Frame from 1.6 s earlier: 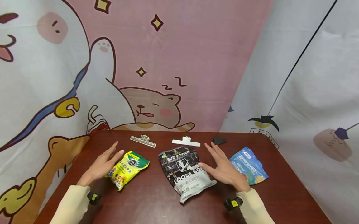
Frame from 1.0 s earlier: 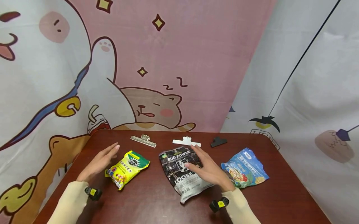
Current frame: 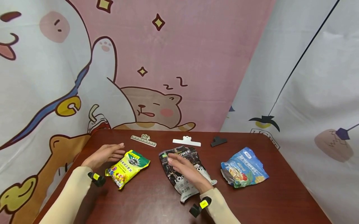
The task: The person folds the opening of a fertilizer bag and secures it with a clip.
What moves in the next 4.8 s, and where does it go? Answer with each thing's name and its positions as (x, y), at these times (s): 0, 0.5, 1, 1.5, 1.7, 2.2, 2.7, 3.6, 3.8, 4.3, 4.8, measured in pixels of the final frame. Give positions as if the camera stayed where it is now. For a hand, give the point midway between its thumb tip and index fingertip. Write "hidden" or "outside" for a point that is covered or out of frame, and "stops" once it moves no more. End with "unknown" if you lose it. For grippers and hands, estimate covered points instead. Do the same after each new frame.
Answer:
left hand: (127, 146) (130, 147) (131, 152) (131, 153) (131, 153) (131, 153) (130, 151) (122, 150) (121, 152) (120, 157) (119, 159)
right hand: (172, 157) (161, 161) (150, 167) (145, 168) (144, 169) (143, 169) (144, 166) (145, 160) (146, 160) stops

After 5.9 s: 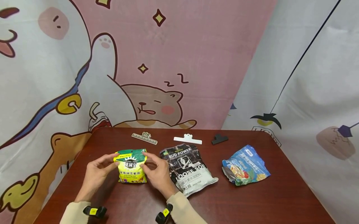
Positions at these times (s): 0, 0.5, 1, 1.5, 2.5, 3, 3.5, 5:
yellow and green fertilizer bag: (131, 167) (131, 170) (131, 171) (131, 172) (129, 176) stops
left hand: (122, 158) (122, 160) (122, 162) (124, 162) (132, 168) (131, 167) (128, 168) (125, 167)
right hand: (144, 160) (144, 161) (144, 163) (143, 164) (134, 166) (135, 167) (138, 167) (142, 168)

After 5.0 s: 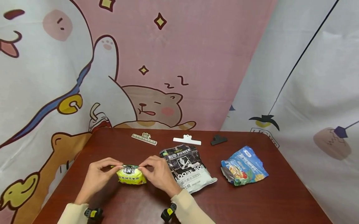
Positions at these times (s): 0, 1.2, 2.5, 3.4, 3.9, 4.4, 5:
right hand: (142, 168) (145, 167) (148, 143) (145, 136) (148, 136) (149, 137) (145, 136)

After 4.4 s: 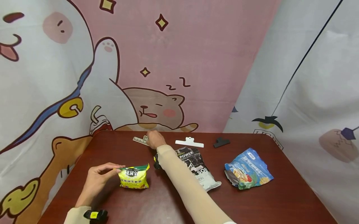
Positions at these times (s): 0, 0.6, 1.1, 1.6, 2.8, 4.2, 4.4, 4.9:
silver metal clip: (144, 141) (143, 140) (142, 136) (141, 138) (141, 144) (132, 161) (130, 163) (130, 165)
right hand: (151, 140) (147, 138) (146, 136) (145, 137) (147, 142) (140, 157) (138, 160) (137, 162)

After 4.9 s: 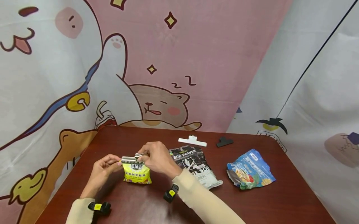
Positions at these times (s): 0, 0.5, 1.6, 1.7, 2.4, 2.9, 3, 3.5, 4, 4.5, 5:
silver metal clip: (135, 160) (133, 161) (137, 160) (139, 160) (140, 158) (142, 154) stops
left hand: (124, 162) (124, 162) (128, 161) (128, 161) (128, 159) (132, 154) (132, 154) (132, 153) (131, 156) (131, 158) (132, 147)
right hand: (141, 157) (138, 159) (144, 153) (150, 150) (153, 162) (155, 157) stops

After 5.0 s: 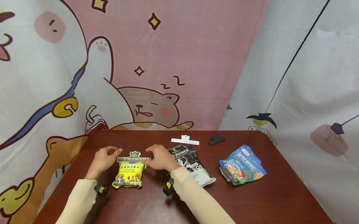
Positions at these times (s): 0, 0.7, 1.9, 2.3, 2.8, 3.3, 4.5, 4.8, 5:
black and white soil bag: (188, 168) (188, 168) (188, 168) (182, 171) (182, 171) (183, 167) (187, 158) (187, 155) (187, 153)
left hand: (123, 150) (138, 141) (163, 159) (167, 163) (168, 162) (169, 159) (171, 146) stops
right hand: (147, 157) (168, 146) (197, 146) (197, 151) (197, 150) (199, 148) (208, 145) stops

